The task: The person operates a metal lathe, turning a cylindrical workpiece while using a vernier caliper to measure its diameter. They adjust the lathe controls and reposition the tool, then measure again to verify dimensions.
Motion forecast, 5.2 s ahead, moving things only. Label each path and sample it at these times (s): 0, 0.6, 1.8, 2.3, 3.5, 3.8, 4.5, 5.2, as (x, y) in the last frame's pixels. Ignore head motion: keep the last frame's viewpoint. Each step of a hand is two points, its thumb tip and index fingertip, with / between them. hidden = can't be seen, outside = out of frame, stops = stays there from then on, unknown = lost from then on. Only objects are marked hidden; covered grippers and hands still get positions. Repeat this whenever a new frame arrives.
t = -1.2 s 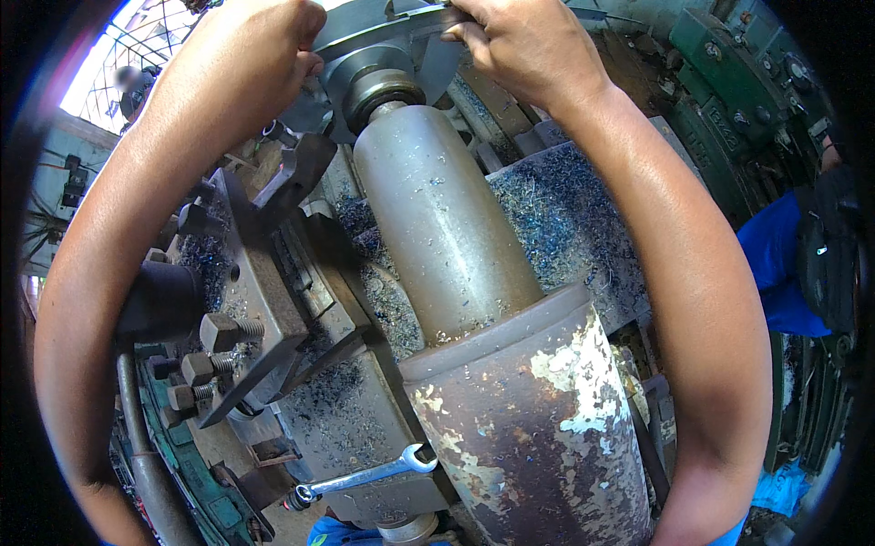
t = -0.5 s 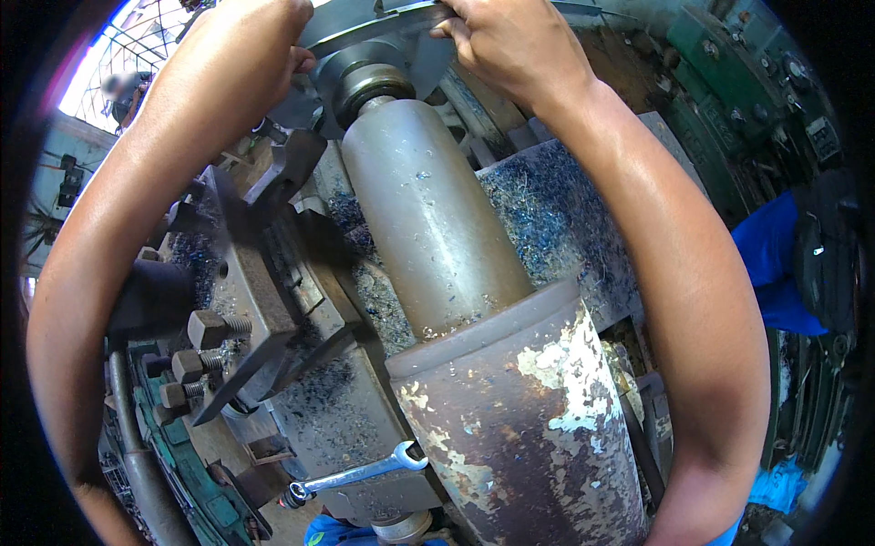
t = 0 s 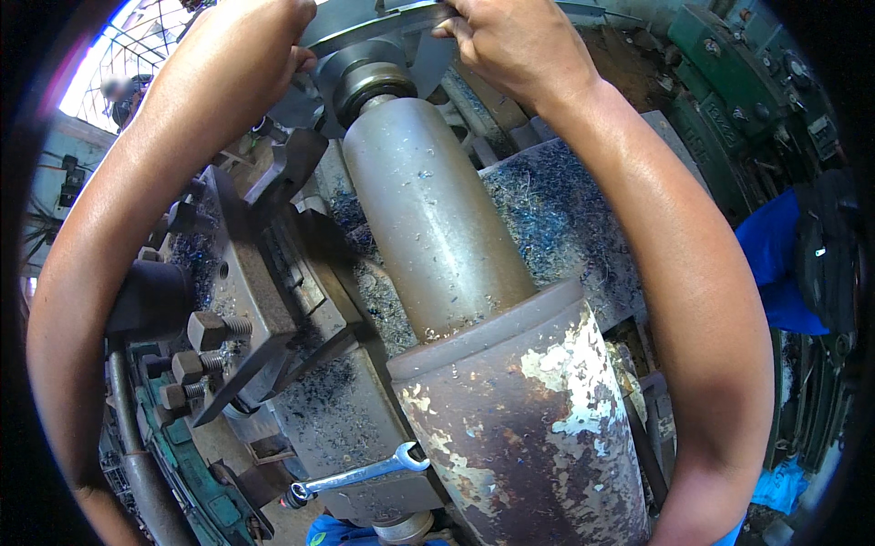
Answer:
steel vernier caliper: (396, 20) (392, 24) (386, 32) (395, 14) outside outside hidden hidden
left hand: (294, 50)/(272, 48) (296, 50)/(292, 34) (293, 55)/(281, 42) (291, 45)/(280, 34) (299, 15)/(289, 9) unknown
right hand: (446, 16)/(449, 9) (448, 20)/(452, 16) (445, 21)/(446, 24) (450, 9)/(454, 15) (476, 3)/outside unknown

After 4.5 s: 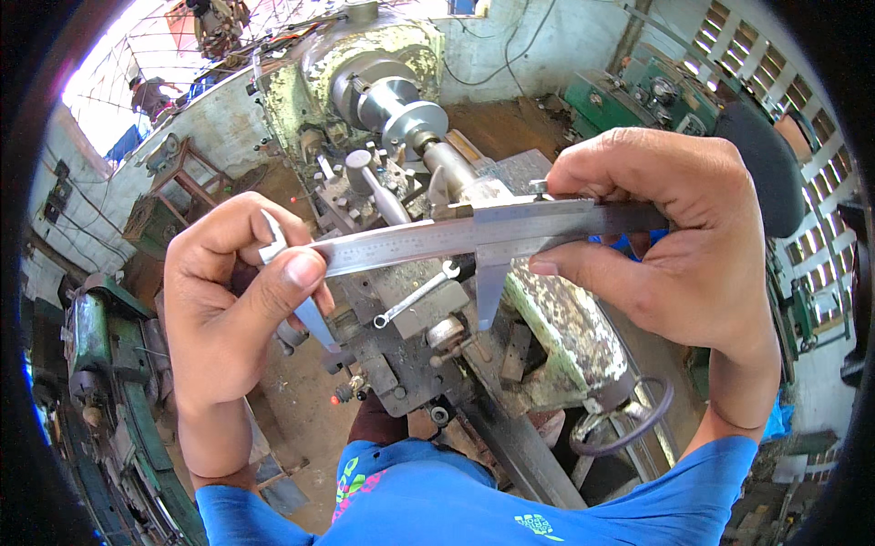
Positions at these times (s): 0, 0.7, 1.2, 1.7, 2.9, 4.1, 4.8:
steel vernier caliper: (472, 235) (488, 439) (476, 496) (399, 496) (398, 284) (359, 300) (359, 300)
metal carriage handwheel: hidden hidden hidden hidden (286, 326) (320, 313) (320, 326)
left hand: (317, 249)/(287, 255) (280, 402)/(243, 395) (279, 442)/(240, 427) (261, 429)/(282, 373) (379, 311)/(381, 303) (301, 302)/(307, 272) (309, 301)/(320, 296)
right hand: (569, 252)/(568, 190) (598, 382)/(635, 336) (591, 424)/(634, 385) (505, 447)/(518, 427) (426, 455)/(448, 458) (304, 369)/(331, 376) (286, 345)/(326, 352)

